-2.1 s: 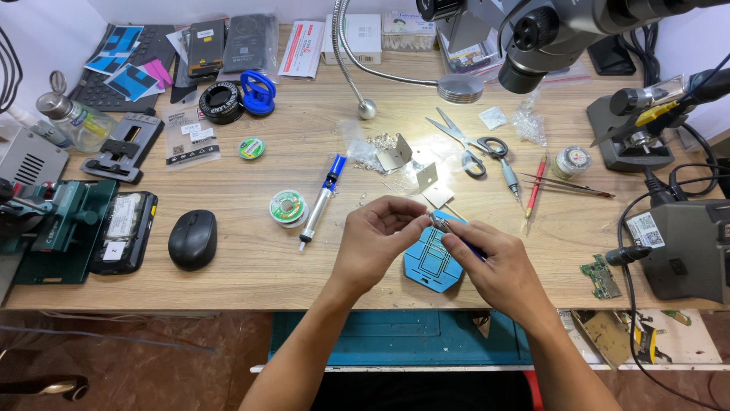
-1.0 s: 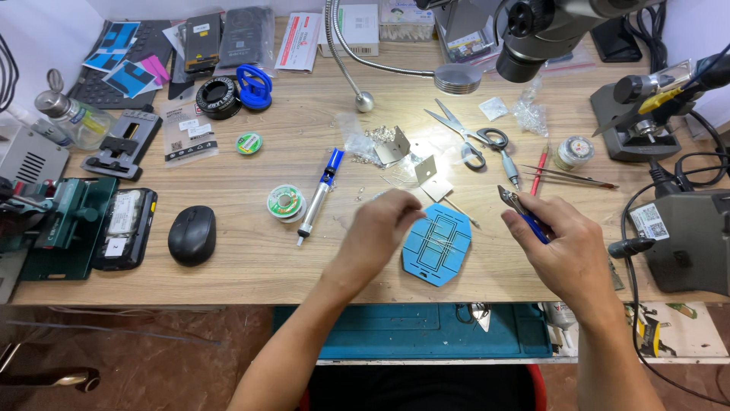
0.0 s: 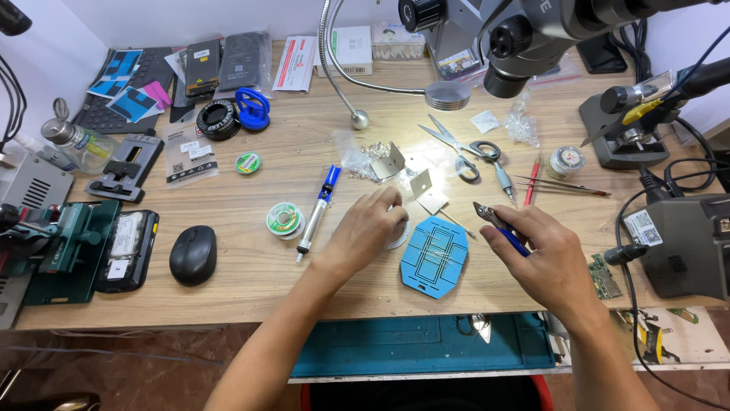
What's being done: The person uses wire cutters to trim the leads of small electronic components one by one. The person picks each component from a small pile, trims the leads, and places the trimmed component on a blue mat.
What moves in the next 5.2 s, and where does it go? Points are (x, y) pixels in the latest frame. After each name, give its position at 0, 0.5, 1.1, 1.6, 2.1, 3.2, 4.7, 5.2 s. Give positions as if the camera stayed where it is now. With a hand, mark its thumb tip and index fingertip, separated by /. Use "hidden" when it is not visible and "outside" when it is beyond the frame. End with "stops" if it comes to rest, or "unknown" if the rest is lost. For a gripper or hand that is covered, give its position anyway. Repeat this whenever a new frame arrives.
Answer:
blue-handled wire cutters: (503, 229) (472, 224) (469, 216) (454, 238) (452, 237) (452, 236) (478, 230) (463, 244)
small leaded electronic component: hidden (402, 205) (421, 224) (428, 211) (430, 214) (430, 214) (448, 240) (433, 220)
left hand: (400, 219)/(399, 219) (398, 204)/(399, 196) (415, 226)/(415, 215) (421, 215)/(420, 204) (423, 219)/(424, 207) (424, 220)/(424, 207) (446, 246)/(441, 227) (422, 224)/(421, 220)
right hand: (486, 233)/(491, 211) (439, 234)/(450, 203) (438, 221)/(448, 193) (446, 239)/(434, 229) (446, 234)/(433, 223) (444, 235)/(430, 226) (453, 239)/(457, 212) (465, 248)/(449, 239)

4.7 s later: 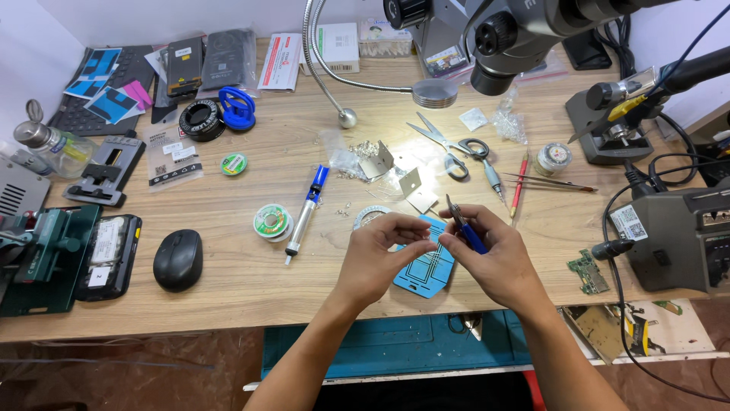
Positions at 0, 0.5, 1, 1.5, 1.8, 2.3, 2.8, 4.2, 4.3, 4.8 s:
blue-handled wire cutters: (464, 228) (450, 242) (441, 245) (441, 246) (442, 246) (443, 245) (451, 254) (515, 221) (517, 220) (505, 223)
small leaded electronic component: (435, 239) (419, 220) (418, 224) (419, 224) (420, 225) (420, 222) (423, 233) (425, 237) hidden hidden
left hand: (432, 245)/(428, 226) (408, 224)/(407, 219) (413, 229)/(411, 224) (414, 230)/(413, 225) (415, 229)/(412, 225) (415, 228)/(416, 221) (419, 233)/(416, 222) (424, 244)/(426, 229) (407, 225)/(402, 221) (348, 204)/(348, 203)
right hand: (440, 238)/(443, 210) (452, 246)/(436, 237) (440, 248)/(419, 237) (441, 247)/(420, 238) (441, 247)/(419, 238) (442, 245)/(422, 236) (437, 250)/(426, 238) (497, 220)/(505, 202) (500, 221)/(508, 203) (488, 225)/(496, 204)

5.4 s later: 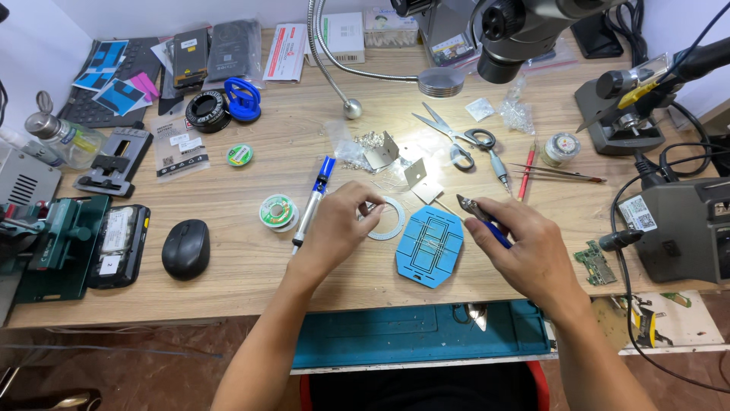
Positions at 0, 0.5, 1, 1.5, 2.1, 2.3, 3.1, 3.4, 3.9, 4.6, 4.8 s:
blue-handled wire cutters: (485, 221) (451, 226) (454, 207) (452, 202) (452, 188) (454, 185) (455, 187) (458, 186) (469, 191) (440, 223) (441, 222)
small leaded electronic component: hidden (382, 194) (415, 214) (419, 212) (419, 194) (417, 189) (422, 193) (421, 200) (431, 205) (418, 202) (419, 202)
left hand: (385, 209)/(384, 207) (376, 191)/(381, 180) (408, 215)/(412, 204) (418, 218)/(416, 209) (415, 196)/(418, 192) (413, 193)/(417, 187) (419, 197)/(421, 191) (419, 202)/(420, 197) (425, 207)/(427, 200) (411, 204)/(416, 194) (414, 206)/(419, 196)
right hand: (463, 219)/(472, 201) (426, 232)/(433, 210) (427, 213)/(433, 185) (423, 211)/(431, 181) (423, 191)/(434, 165) (422, 186)/(438, 161) (428, 191)/(440, 166) (425, 196)/(438, 167) (438, 194)/(450, 171) (433, 221)/(419, 220) (437, 220)/(418, 219)

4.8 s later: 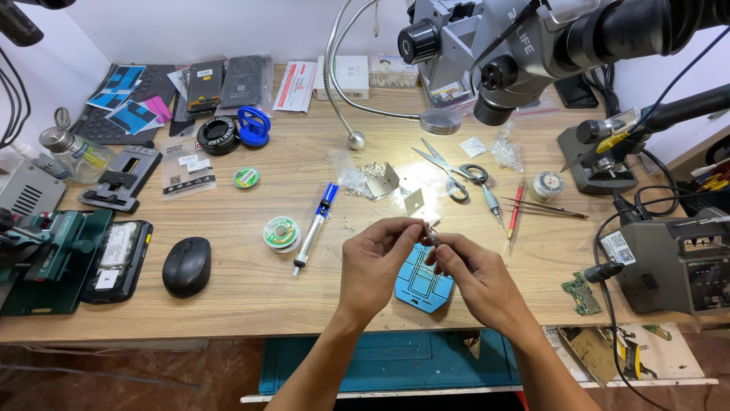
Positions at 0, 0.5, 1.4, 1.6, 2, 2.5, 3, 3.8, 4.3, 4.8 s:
blue-handled wire cutters: (441, 247) (443, 248) (451, 257) (451, 264) (475, 264) (500, 256) (477, 246) (446, 255) stops
small leaded electronic component: (423, 226) (425, 228) (423, 234) (425, 244) (421, 240) (431, 260) (443, 255) (429, 234) stops
left hand: (418, 229)/(423, 221) (422, 231)/(424, 223) (421, 238)/(419, 223) (423, 247)/(424, 242) (422, 243)/(419, 238) (426, 259)/(430, 254) (437, 260)/(439, 245) (424, 235)/(422, 224) stops
right hand: (438, 244)/(419, 243) (442, 246)/(422, 247) (440, 251)/(426, 247) (438, 265)/(430, 254) (456, 269)/(458, 259) (481, 253)/(486, 241) (449, 249)/(457, 228) (438, 253)/(425, 249) stops

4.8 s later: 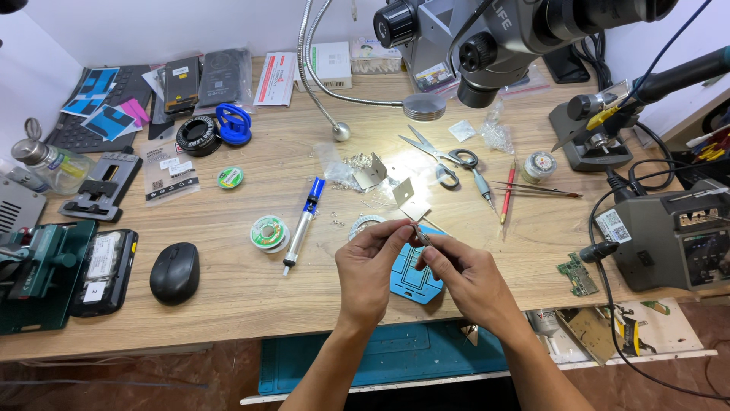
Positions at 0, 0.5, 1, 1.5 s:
blue-handled wire cutters: (432, 247) (448, 266) (450, 259) (449, 236)
small leaded electronic component: (414, 228) (420, 252) (410, 240) (427, 248)
left hand: (409, 229)/(407, 219) (417, 254)/(419, 251) (408, 241)/(407, 240) (423, 250)/(426, 246)
right hand: (424, 245)/(413, 242) (433, 269)/(427, 257) (437, 264)/(433, 253) (429, 250)/(429, 232)

